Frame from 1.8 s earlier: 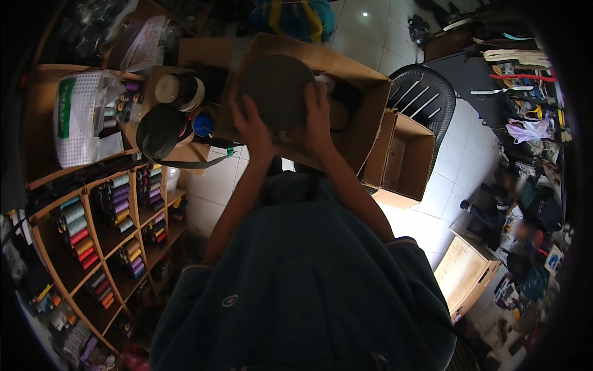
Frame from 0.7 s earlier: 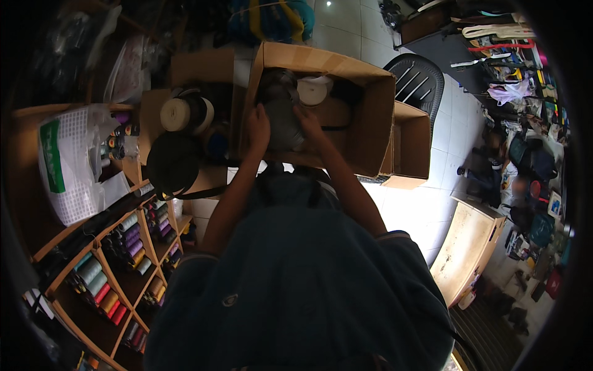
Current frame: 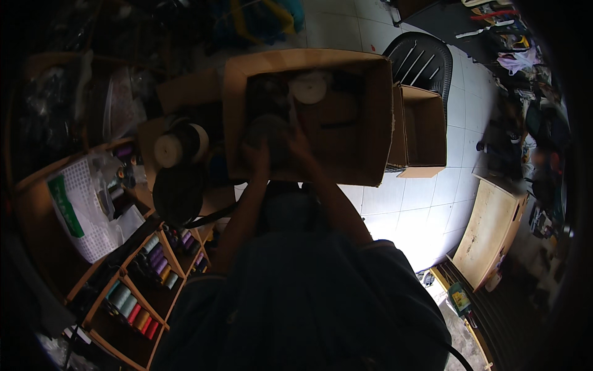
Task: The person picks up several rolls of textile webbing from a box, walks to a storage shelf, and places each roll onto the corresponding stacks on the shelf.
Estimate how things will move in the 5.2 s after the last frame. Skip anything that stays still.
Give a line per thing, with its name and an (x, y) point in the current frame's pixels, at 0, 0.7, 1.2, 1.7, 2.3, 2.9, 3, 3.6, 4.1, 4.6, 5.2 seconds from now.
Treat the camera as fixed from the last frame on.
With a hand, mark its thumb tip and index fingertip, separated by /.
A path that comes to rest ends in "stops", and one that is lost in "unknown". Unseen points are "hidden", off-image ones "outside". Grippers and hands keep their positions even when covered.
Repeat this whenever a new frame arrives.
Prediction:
stack of grey and purple webbing rolls: (270, 138) (284, 142) (304, 138) (356, 155) (434, 253) (454, 275) (460, 268) (502, 228) (521, 199) (534, 167) (543, 125)
left hand: (261, 135)/(245, 139) (273, 134)/(265, 135) (302, 137)/(272, 133) (350, 179)/(324, 132) (418, 267)/(433, 223) (450, 274)/(460, 246) (465, 252)/(465, 234) (509, 220)/(510, 217) (526, 191)/(527, 189) (533, 161)/(537, 155) (542, 122)/(541, 110)
right hand: (277, 133)/(289, 123) (294, 134)/(298, 125) (319, 135)/(317, 127) (377, 177)/(381, 138) (425, 273)/(452, 248) (449, 288)/(461, 277) (458, 282)/(467, 271) (498, 237)/(503, 228) (518, 205)/(521, 196) (532, 173)/(535, 165) (546, 131)/(545, 126)

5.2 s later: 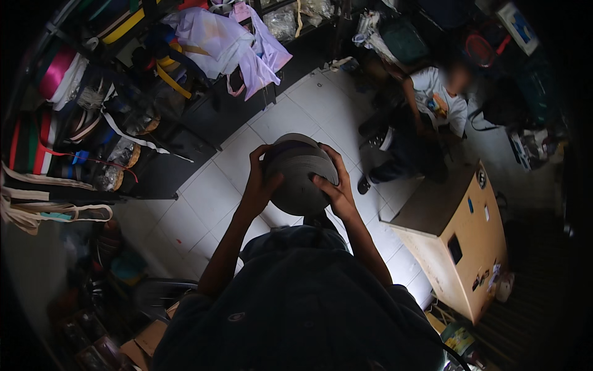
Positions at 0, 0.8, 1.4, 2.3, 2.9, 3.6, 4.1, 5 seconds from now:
stack of grey and purple webbing rolls: (299, 174) outside hidden hidden hidden hidden hidden hidden
left hand: (285, 177)/(268, 146) (214, 5)/(207, 9) unknown
right hand: (314, 179)/(322, 147) (264, 19)/outside unknown

